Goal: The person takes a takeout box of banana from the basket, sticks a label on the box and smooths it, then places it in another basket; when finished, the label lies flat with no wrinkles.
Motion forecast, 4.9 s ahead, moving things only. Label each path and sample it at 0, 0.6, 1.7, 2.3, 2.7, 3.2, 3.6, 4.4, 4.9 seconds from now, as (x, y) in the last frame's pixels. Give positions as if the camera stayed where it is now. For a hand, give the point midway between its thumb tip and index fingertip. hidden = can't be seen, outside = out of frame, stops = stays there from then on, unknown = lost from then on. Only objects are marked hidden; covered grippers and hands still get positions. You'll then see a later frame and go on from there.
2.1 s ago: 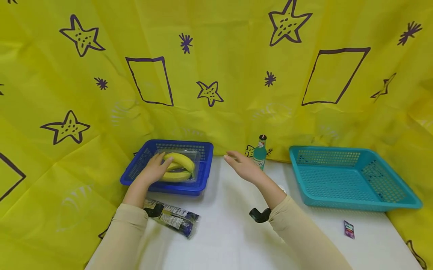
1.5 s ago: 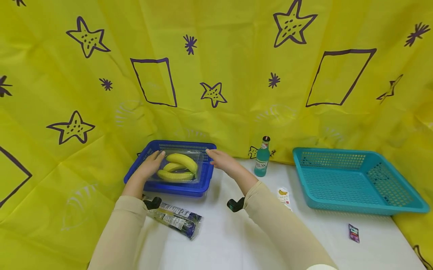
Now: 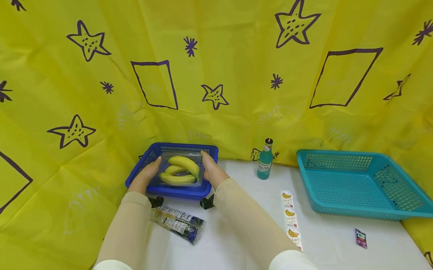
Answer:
clear plastic box of bananas: (180, 170) (179, 170) (186, 159) (207, 161) (228, 165) (246, 177) (253, 186) (251, 190) (250, 191)
left hand: (161, 160) (162, 160) (164, 148) (181, 153) (201, 156) (220, 167) (227, 177) unknown
right hand: (206, 154) (203, 157) (211, 149) (236, 149) (261, 156) (283, 169) (288, 179) (283, 184) (283, 185)

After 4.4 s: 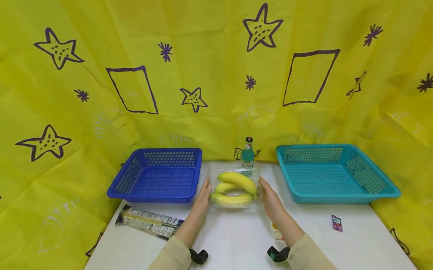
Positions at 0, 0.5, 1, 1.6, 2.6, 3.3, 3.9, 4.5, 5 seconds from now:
right hand: (265, 180) (264, 180) (270, 178) (274, 188) (275, 210) (273, 214) stops

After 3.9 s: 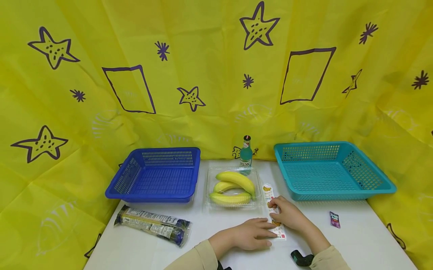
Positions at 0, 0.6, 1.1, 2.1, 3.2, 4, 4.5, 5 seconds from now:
white banana label sticker: (272, 209) (272, 209) (272, 209) (272, 210) (272, 208) (274, 199) stops
right hand: (273, 212) (273, 213) (272, 212) (273, 215) (277, 210) (282, 197) (281, 196) (277, 197)

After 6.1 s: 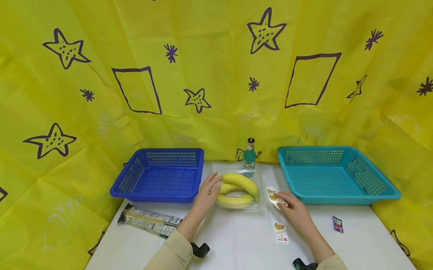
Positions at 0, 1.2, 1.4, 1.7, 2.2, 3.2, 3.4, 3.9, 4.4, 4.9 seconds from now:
white banana label sticker: (276, 201) (261, 182) (255, 180) (250, 174) (243, 174) (236, 180) stops
right hand: (279, 199) (265, 181) (260, 178) (253, 174) (249, 173) (238, 179) (238, 179) (237, 181) (239, 181) (244, 180)

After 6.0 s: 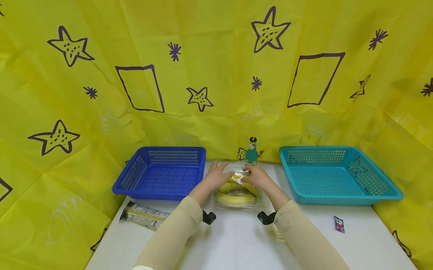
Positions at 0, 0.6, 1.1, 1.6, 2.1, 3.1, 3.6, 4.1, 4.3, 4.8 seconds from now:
left hand: (234, 168) (237, 173) (237, 175) (237, 174) (236, 173) (234, 169) (230, 166) (221, 175) (218, 176) (216, 177)
right hand: (244, 175) (243, 178) (243, 178) (244, 174) (244, 173) (245, 168) (255, 167) (268, 176) (271, 178) (272, 178)

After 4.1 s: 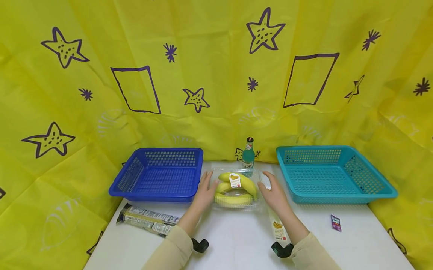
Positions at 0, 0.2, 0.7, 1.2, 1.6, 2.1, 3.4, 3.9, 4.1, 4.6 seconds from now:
clear plastic box of bananas: (235, 189) (235, 189) (235, 189) (234, 189) (234, 188) (238, 186) (285, 167) (301, 163) (308, 164) (318, 168)
white banana label sticker: (235, 181) (235, 181) (235, 181) (235, 181) (235, 180) (238, 177) (287, 158) (304, 154) (312, 154) (321, 158)
left hand: (218, 175) (215, 177) (213, 178) (213, 178) (214, 178) (215, 175) (261, 156) (281, 152) (289, 156) (302, 169)
right hand: (265, 176) (268, 178) (269, 178) (266, 181) (264, 181) (267, 178) (320, 157) (336, 156) (342, 158) (352, 162)

